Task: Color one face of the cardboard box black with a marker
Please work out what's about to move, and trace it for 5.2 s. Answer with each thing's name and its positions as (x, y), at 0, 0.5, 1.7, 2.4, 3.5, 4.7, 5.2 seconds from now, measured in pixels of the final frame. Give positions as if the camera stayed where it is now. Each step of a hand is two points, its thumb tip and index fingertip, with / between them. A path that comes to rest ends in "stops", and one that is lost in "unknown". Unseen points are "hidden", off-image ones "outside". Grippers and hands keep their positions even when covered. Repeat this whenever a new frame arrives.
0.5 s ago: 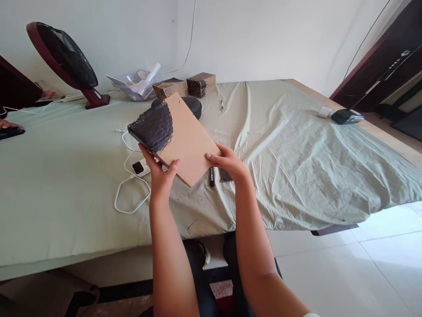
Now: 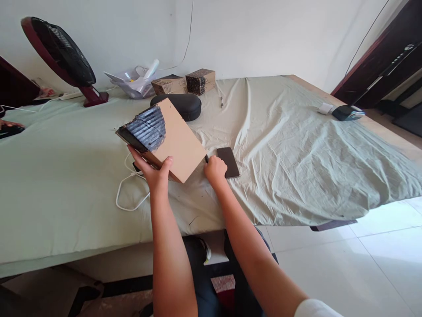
cardboard box with black patch: (164, 139) (170, 141) (173, 144) (184, 138) (188, 147) (183, 149) (167, 151)
black marker pen: (207, 160) (212, 159) (217, 147) (210, 154) (244, 143) (245, 146) (222, 153)
left hand: (171, 158)/(128, 142) (175, 160)/(137, 140) (192, 163)/(157, 138) (200, 166)/(179, 138) (186, 182)/(160, 153) (183, 180)/(152, 153) (177, 177)/(145, 154)
right hand: (207, 163)/(208, 162) (211, 158)/(207, 163) (205, 132)/(195, 138) (195, 141)/(205, 144) (228, 138)/(239, 144) (226, 146)/(233, 148) (223, 146)/(219, 152)

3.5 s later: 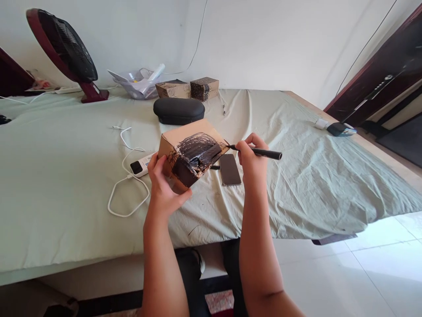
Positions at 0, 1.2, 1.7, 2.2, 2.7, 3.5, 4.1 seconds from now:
cardboard box with black patch: (193, 152) (188, 154) (171, 154) (170, 154) (169, 154) (166, 153) (160, 152)
black marker pen: (255, 151) (261, 155) (227, 160) (221, 166) (212, 164) (209, 159) (200, 165)
black marker cap: (215, 167) (215, 167) (215, 167) (215, 167) (207, 161) (205, 151) (196, 159)
left hand: (188, 189)/(165, 156) (185, 186)/(156, 155) (179, 182)/(148, 156) (177, 181)/(146, 155) (174, 182)/(145, 156) (167, 180)/(139, 156) (156, 176)/(129, 163)
right hand: (237, 146)/(248, 152) (239, 154)/(246, 156) (228, 153)/(223, 159) (227, 162)/(225, 163) (214, 168)/(212, 164) (209, 163)/(208, 165) (201, 169)/(201, 173)

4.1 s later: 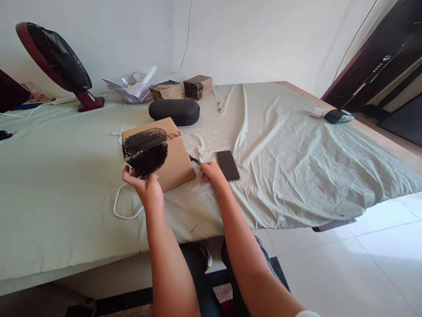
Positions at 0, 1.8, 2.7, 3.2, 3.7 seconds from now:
cardboard box with black patch: (158, 154) hidden (171, 152) stops
black marker pen: (198, 164) (207, 137) (230, 167) (218, 167) (208, 166)
black marker cap: (193, 158) (209, 121) (242, 164) (224, 163) (211, 162)
right hand: (200, 167)/(200, 171) (207, 151)/(208, 146) (230, 150)/(230, 162) unknown

